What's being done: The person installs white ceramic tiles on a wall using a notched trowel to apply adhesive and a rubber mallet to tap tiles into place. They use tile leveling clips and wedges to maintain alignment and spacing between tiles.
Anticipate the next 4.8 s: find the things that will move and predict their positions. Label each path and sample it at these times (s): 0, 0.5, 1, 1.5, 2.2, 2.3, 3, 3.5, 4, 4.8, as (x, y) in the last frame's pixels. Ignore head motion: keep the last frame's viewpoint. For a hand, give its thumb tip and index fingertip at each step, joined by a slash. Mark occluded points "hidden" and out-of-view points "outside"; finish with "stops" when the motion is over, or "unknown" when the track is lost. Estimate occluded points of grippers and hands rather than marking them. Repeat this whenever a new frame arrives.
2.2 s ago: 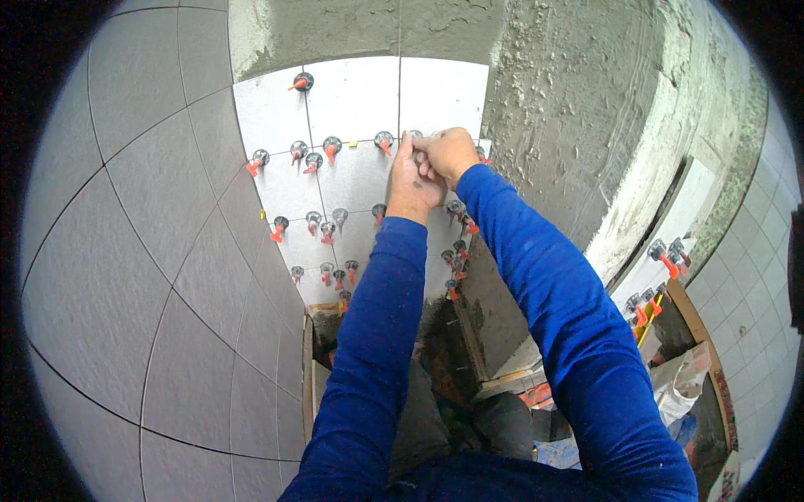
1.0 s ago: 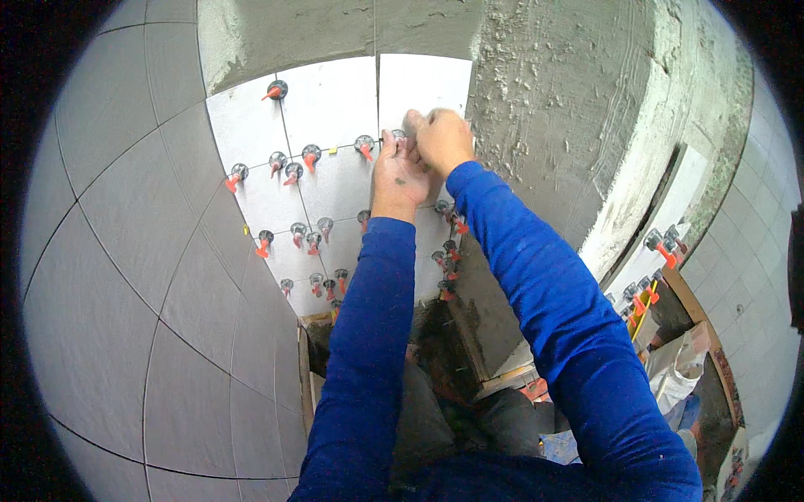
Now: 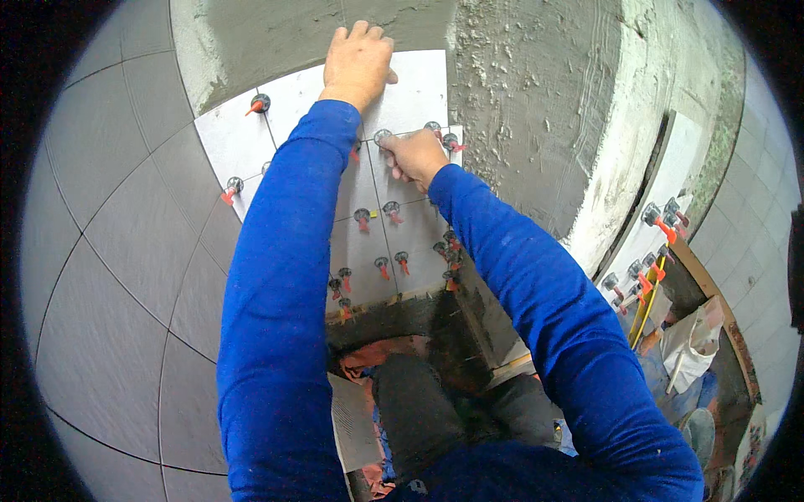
tile leveling clip with red handle: (383, 138) (382, 137) (383, 139) (423, 169) (442, 210) (436, 205) (432, 220) (428, 222) (423, 192) (398, 143)
left hand: (389, 73)/(384, 49) (392, 71)/(377, 48) (391, 70)/(377, 45) (401, 140)/(389, 142) (446, 209)/(461, 195) (447, 209)/(458, 198) (449, 230)/(452, 205) (413, 208)/(422, 201) (405, 174)/(418, 175) (392, 60)/(377, 48)
right hand: (380, 140)/(387, 156) (383, 138)/(381, 155) (381, 140)/(389, 151) (438, 186)/(441, 196) (475, 230)/(453, 232) (458, 228)/(452, 231) (449, 229)/(440, 249) (452, 227)/(447, 227) (443, 198)/(436, 200) (411, 156)/(413, 148)

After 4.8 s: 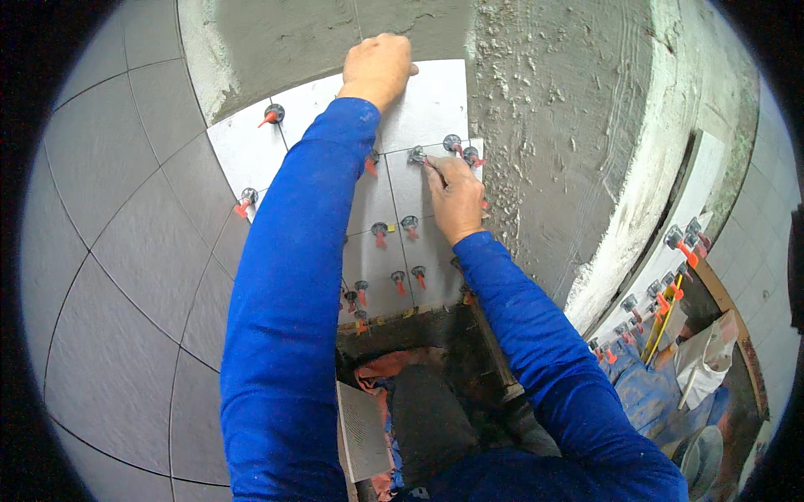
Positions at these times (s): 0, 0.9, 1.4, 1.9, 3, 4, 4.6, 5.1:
tile leveling clip with red handle: (417, 156) (404, 151) stops
left hand: (410, 69)/(394, 57) (414, 64)/(397, 51) (413, 65)/(394, 53) (390, 190)/(402, 196) (395, 158)/(417, 134) (395, 155)/(413, 146) (393, 150)/(414, 144) (393, 155)/(408, 148)
right hand: (430, 169)/(432, 161) (413, 165)/(412, 162) (405, 158)/(416, 166) (408, 161)/(412, 161) (406, 153)/(412, 144) (410, 160)/(418, 160) stops

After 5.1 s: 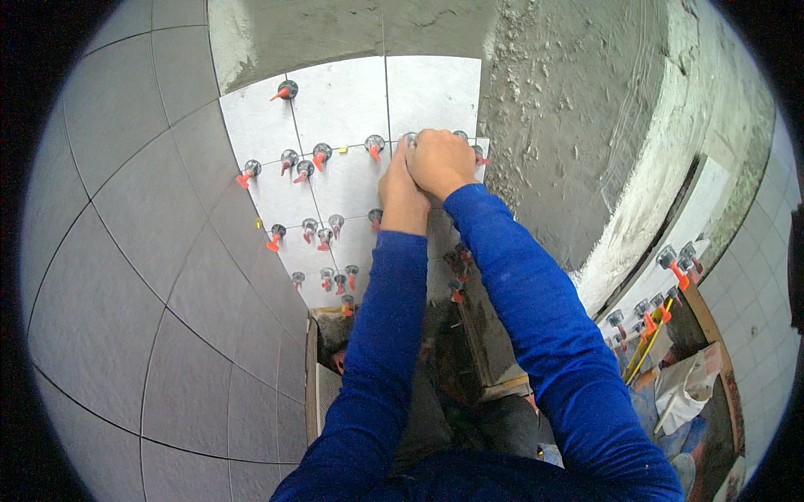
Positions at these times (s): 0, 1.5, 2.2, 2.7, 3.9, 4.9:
left hand: (399, 145)/(415, 140) (391, 135)/(419, 133) (388, 135)/(407, 138) (399, 139)/(417, 135) (440, 148)/(458, 149) (462, 132)/(473, 137)
right hand: (413, 149)/(423, 152) (414, 148)/(419, 152) (412, 147)/(421, 151) (413, 151)/(422, 154) (465, 146)/(473, 151) (468, 146)/(471, 152)

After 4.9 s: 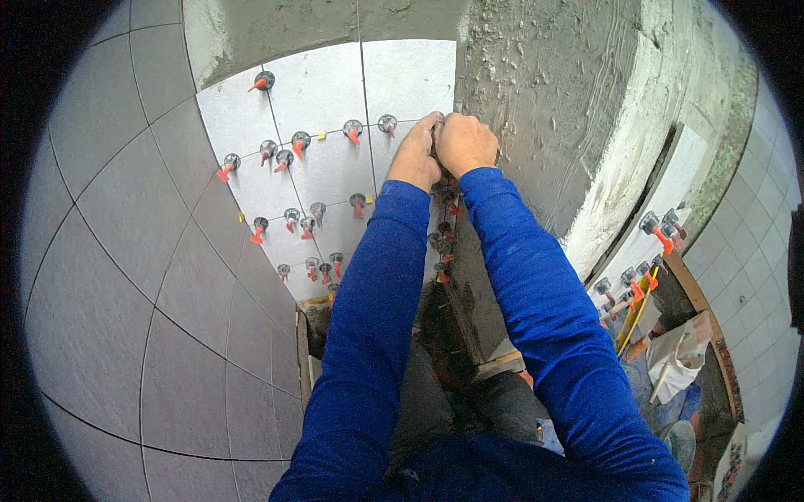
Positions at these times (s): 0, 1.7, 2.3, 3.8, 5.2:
left hand: (439, 114)/(449, 118) (419, 144)/(423, 143) (376, 117)/(401, 113) (369, 321)/(376, 320) (311, 63)/(292, 53)
right hand: (445, 127)/(448, 133) (430, 132)/(440, 134) (385, 135)/(391, 135) (435, 69)/(449, 66) (427, 75)/(443, 72)

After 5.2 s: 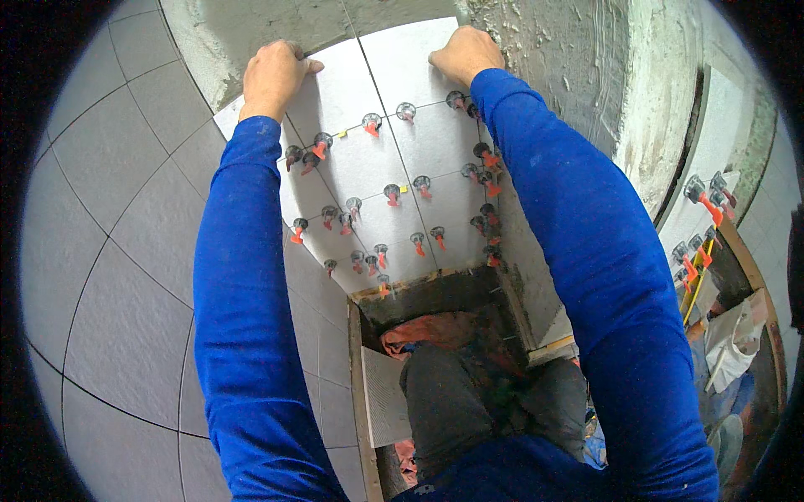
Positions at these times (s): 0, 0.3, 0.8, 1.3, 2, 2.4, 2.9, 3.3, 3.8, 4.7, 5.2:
left hand: (318, 66)/(297, 61) (320, 63)/(298, 56) (321, 60)/(302, 52) (246, 89)/(240, 83) (249, 98)/(240, 92) stops
right hand: (438, 56)/(455, 50) (442, 59)/(454, 52) (439, 56)/(451, 48) (450, 58)/(467, 51) (446, 57)/(468, 51) (445, 55)/(468, 50) (443, 57)/(464, 52) (441, 53)/(464, 49) (439, 54)/(463, 50) (363, 52)/(342, 37) (354, 60)/(347, 52)

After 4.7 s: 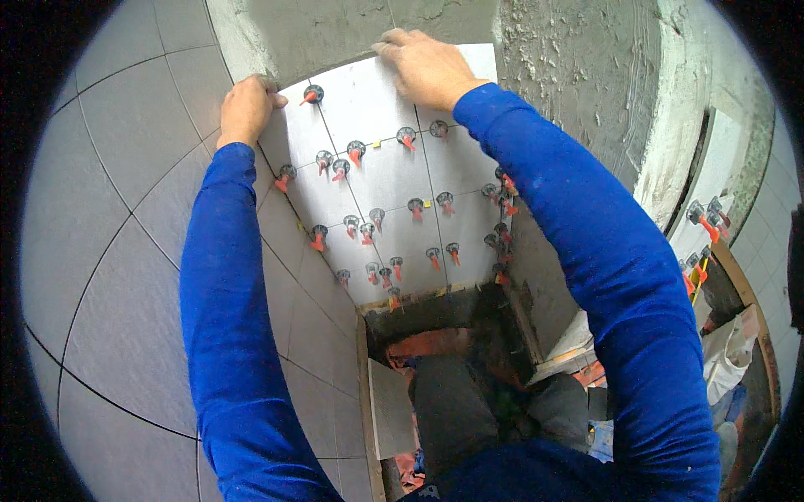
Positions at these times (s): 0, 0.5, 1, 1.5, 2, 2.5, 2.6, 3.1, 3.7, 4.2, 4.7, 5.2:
left hand: (281, 99)/(272, 92) (281, 97)/(272, 88) (278, 99)/(269, 90) (276, 105)/(269, 94) (319, 65)/(308, 62) (461, 276)/(455, 281) (472, 302)/(468, 307) (495, 338)/(489, 337) (487, 342)/(479, 340) (486, 345)/(478, 345) (489, 340)/(479, 340) (476, 318)/(471, 327)
right hand: (405, 67)/(386, 49) (392, 73)/(386, 64) (389, 73)/(385, 65) (488, 248)/(480, 213) (699, 308)/(704, 300) (625, 372)/(622, 376) (606, 378)/(604, 384) (567, 396)/(566, 404) (554, 398)/(553, 402) (550, 395)/(548, 398) (535, 400)/(536, 402) (534, 444)/(539, 440)

